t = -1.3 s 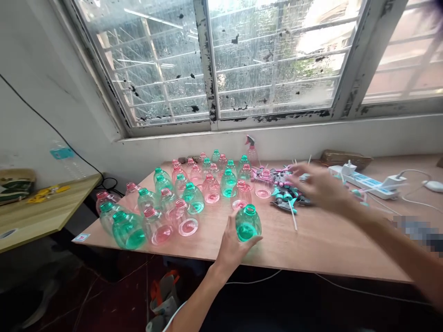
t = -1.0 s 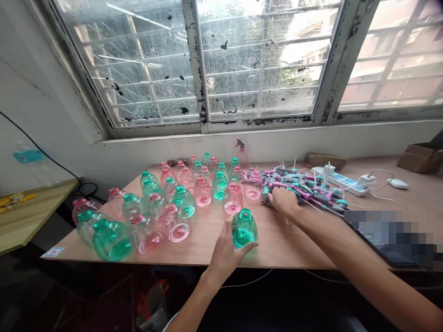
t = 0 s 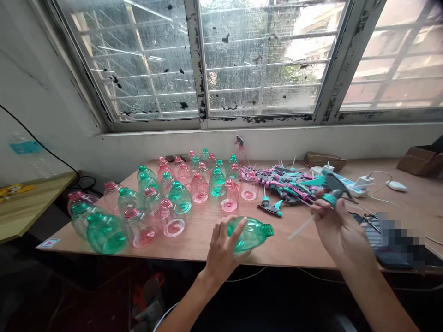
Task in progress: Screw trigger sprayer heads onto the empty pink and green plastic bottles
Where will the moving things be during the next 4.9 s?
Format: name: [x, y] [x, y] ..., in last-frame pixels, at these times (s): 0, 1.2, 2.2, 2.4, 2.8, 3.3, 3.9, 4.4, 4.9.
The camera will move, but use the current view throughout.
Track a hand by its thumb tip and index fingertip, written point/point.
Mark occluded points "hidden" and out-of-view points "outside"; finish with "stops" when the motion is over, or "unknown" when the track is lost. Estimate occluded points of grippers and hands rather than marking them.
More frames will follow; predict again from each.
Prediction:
teal and dark gray trigger sprayer head: [334, 189] [284, 217] [279, 223] [279, 222] [281, 226] [284, 227] stops
left hand: [248, 243]/[247, 220] [243, 235]/[235, 211] [247, 241]/[235, 210] [245, 240]/[234, 210] [241, 238]/[230, 208] [240, 231]/[240, 216] [245, 245]/[234, 209] [242, 239]/[232, 207] [244, 246]/[229, 205]
right hand: [337, 197]/[331, 194] [273, 227]/[273, 227] [274, 223]/[275, 239] [275, 223]/[273, 236] [268, 231]/[266, 226] stops

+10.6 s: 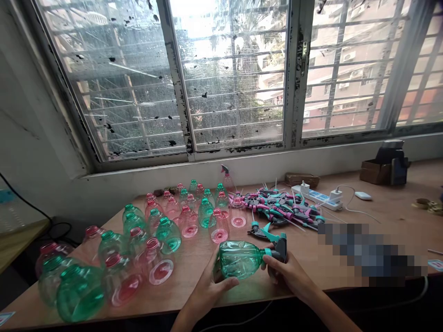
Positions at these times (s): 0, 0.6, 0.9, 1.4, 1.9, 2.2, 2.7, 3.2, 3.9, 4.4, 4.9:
left hand: [238, 279]/[229, 241] [233, 275]/[226, 240] [239, 290]/[220, 238] [237, 281]/[222, 237] [237, 285]/[220, 238] [231, 277]/[222, 240] [236, 284]/[221, 238] [237, 285]/[223, 239] [236, 277]/[222, 237] [236, 281]/[221, 238] [235, 275]/[226, 241]

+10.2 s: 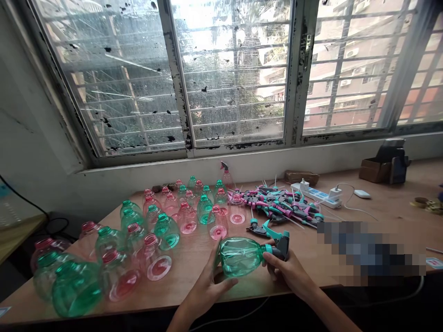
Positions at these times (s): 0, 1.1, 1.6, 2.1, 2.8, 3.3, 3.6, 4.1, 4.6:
left hand: [236, 279]/[219, 235] [235, 274]/[222, 234] [234, 269]/[231, 240] [233, 272]/[224, 237] [235, 270]/[225, 236] [235, 274]/[223, 236] [232, 269]/[225, 237] [232, 270]/[225, 238] [226, 263]/[224, 239]

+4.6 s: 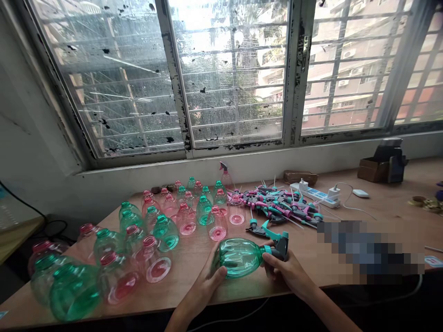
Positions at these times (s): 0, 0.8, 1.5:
left hand: [225, 264]/[223, 240] [234, 274]/[223, 237] [233, 277]/[221, 236]

